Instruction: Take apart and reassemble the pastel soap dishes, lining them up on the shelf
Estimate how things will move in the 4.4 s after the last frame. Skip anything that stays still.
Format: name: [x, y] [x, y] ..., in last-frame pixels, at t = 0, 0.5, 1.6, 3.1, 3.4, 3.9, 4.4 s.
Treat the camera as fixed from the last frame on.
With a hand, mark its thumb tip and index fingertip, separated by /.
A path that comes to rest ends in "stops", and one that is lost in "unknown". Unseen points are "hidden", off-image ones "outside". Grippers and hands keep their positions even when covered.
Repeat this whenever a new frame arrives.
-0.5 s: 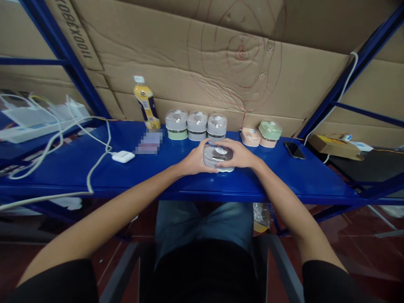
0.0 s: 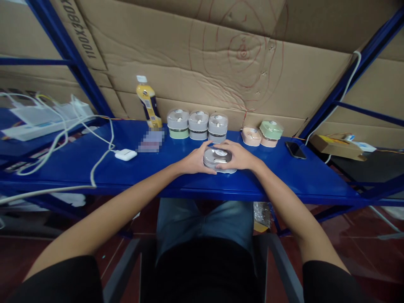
grey soap dish body: [218, 162] [217, 159] [230, 157] [232, 135] stops
clear soap dish lid: [218, 155] [217, 153] [230, 152] hidden [234, 129] stops
grey soap dish body: [218, 129] [218, 129] [218, 129] [222, 125] [218, 154] [215, 160] [219, 155]
clear soap dish lid: [218, 121] [218, 121] [218, 121] [223, 119] [218, 146] [215, 152] [237, 135]
white soap dish base: hidden hidden hidden hidden [218, 161] [221, 169] [221, 169]
left hand: [218, 175]/[216, 141] [217, 170]/[215, 143] [214, 161]/[214, 152] [214, 154]/[209, 140] [212, 157]/[210, 137] [216, 170]/[213, 141] [215, 163]/[217, 156]
right hand: [216, 169]/[210, 148] [215, 166]/[216, 143] [230, 167]/[236, 146] [226, 123]/[231, 119] [228, 156]/[220, 143] [214, 165]/[213, 141] [230, 141]/[234, 129]

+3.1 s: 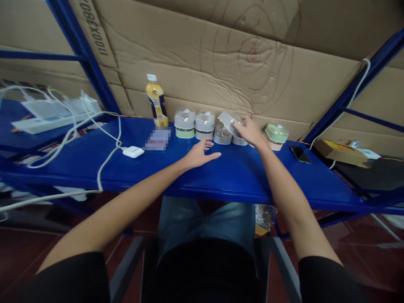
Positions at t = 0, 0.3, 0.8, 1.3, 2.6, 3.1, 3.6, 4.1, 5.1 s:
grey soap dish body: [229, 126] [225, 155] [221, 161] [226, 156] stops
clear soap dish lid: [230, 120] [224, 147] [222, 153] [244, 137] [237, 147] [226, 153] [226, 154] [224, 153] [225, 151]
white soap dish base: hidden [231, 163] [235, 171] stops
left hand: [220, 155]/[215, 140] [218, 158]/[216, 138] [221, 171]/[219, 142] [221, 164]/[222, 158] [224, 172]/[224, 146] [224, 172]/[221, 135] [224, 172]/[224, 137] [222, 169]/[219, 137] [222, 167]/[220, 139]
right hand: [232, 125]/[238, 121] [234, 158]/[226, 145] [220, 166]/[220, 142] [236, 142]/[240, 131] [234, 156]/[230, 138] [223, 167]/[216, 146] [223, 167]/[215, 147] [224, 166]/[218, 144] [224, 160]/[222, 141]

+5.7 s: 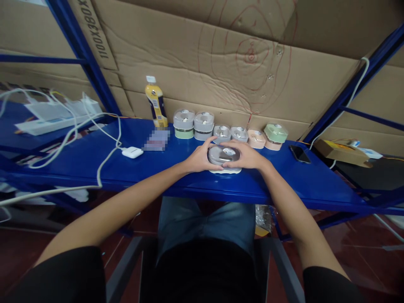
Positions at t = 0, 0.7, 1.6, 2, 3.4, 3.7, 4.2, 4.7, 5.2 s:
grey soap dish body: [224, 161] [223, 164] [221, 160] [220, 159] [255, 133] [255, 133] [259, 134] stops
clear soap dish lid: [224, 154] [223, 156] [221, 153] [220, 152] [256, 127] [256, 127] [259, 128] stops
grey soap dish body: [222, 136] [222, 136] [222, 136] [222, 136] [222, 136] [222, 136] [219, 138] [224, 153] [217, 159]
clear soap dish lid: [222, 130] [222, 130] [222, 130] [222, 130] [222, 130] [222, 130] [220, 131] [222, 146] [217, 151]
left hand: [222, 170]/[220, 137] [220, 174]/[223, 144] [216, 169]/[217, 144] [214, 166]/[214, 142] [213, 156]/[211, 146] [213, 157]/[211, 147] [213, 157]/[212, 147] [213, 158]/[211, 141] [215, 169]/[215, 140]
right hand: [222, 167]/[216, 145] [223, 172]/[216, 147] [224, 171]/[218, 144] [224, 170]/[218, 144] [249, 135]/[269, 126] [250, 130]/[268, 125] [217, 147]/[220, 132] [217, 151]/[224, 138] [214, 164]/[211, 142]

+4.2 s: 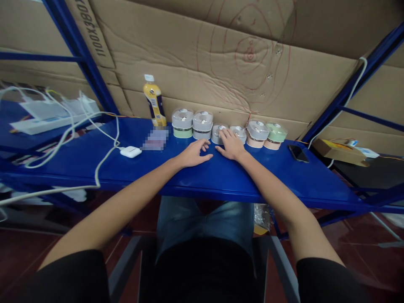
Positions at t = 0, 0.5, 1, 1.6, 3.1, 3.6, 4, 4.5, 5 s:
grey soap dish body: [218, 137] [223, 153] [216, 158] [217, 150] [222, 155] stops
clear soap dish lid: [219, 130] [221, 145] [216, 150] [241, 140] [222, 149] stops
left hand: [212, 156]/[211, 146] [212, 158]/[210, 140] [214, 169]/[214, 140] [214, 159]/[214, 153] [221, 166]/[216, 133] [221, 167]/[217, 137] [219, 169]/[217, 140] [218, 169]/[217, 140] [215, 160]/[214, 139]
right hand: [216, 147]/[219, 132] [216, 151]/[223, 137] [214, 163]/[210, 141] [235, 150]/[237, 138] [220, 162]/[215, 139] [218, 165]/[211, 143] [223, 167]/[217, 141] [224, 164]/[217, 141] [221, 164]/[221, 143]

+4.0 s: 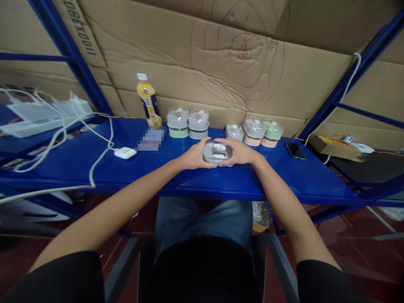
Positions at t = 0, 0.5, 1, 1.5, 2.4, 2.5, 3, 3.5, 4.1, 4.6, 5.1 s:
grey soap dish body: [218, 157] [218, 156] [217, 155] [219, 147] [219, 135] stops
clear soap dish lid: [218, 150] [218, 149] [217, 148] [219, 139] [218, 128] stops
grey soap dish body: [198, 124] [198, 124] [198, 124] [198, 124] [202, 124] [203, 124] [205, 120] [217, 157] [215, 157] [215, 155] [213, 146]
clear soap dish lid: [198, 116] [198, 116] [198, 116] [198, 116] [202, 115] [203, 116] [204, 113] [219, 150] [216, 150] [233, 138] [235, 144]
left hand: [216, 168]/[213, 138] [215, 168]/[213, 138] [211, 160]/[210, 138] [212, 154]/[212, 152] [212, 129]/[203, 116] [211, 131]/[203, 116] [212, 127]/[205, 110] [214, 167]/[224, 148] [217, 168]/[215, 137] [213, 166]/[215, 149] [210, 154]/[208, 150]
right hand: [220, 166]/[213, 140] [220, 163]/[213, 140] [218, 163]/[218, 141] [224, 151]/[227, 151] [220, 153]/[219, 149] [220, 154]/[219, 149] [222, 151]/[222, 147] [221, 165]/[219, 133] [211, 165]/[214, 143] [221, 147]/[227, 135] unknown

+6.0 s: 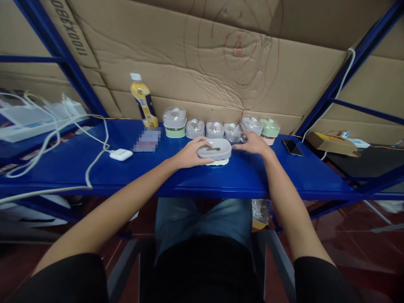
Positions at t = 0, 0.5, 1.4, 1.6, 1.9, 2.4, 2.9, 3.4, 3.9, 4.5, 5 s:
grey soap dish body: [215, 151] [215, 155] [214, 157] [215, 154] [218, 124] [235, 125] stops
clear soap dish lid: [237, 136] [215, 149] [213, 151] [215, 147] [218, 118] [234, 119] stops
grey soap dish body: [175, 122] [175, 122] [175, 122] [175, 122] [175, 122] [175, 122] [175, 122] [180, 117] [216, 154] [217, 155] [197, 143]
clear soap dish lid: [175, 114] [175, 114] [175, 114] [175, 114] [175, 114] [175, 114] [175, 114] [178, 110] [216, 147] [236, 133] [236, 145]
white soap dish base: hidden hidden hidden hidden hidden hidden hidden hidden [224, 166] [217, 160] [217, 160]
left hand: [213, 161]/[211, 149] [215, 169]/[211, 137] [213, 169]/[209, 140] [214, 163]/[209, 140] [223, 133]/[207, 120] [241, 127]/[225, 117] [220, 121]/[205, 104] [191, 112]/[166, 105] [214, 166]/[215, 134] [213, 163]/[218, 156] [196, 149]/[193, 148]
right hand: [230, 148]/[237, 136] [213, 163]/[210, 140] [209, 164]/[207, 143] [213, 147]/[212, 134] [268, 113]/[252, 115] [269, 112]/[254, 120] [265, 112]/[251, 119] [258, 114]/[248, 123] [212, 166]/[210, 133] [227, 138]/[231, 131] [233, 156]/[233, 140]

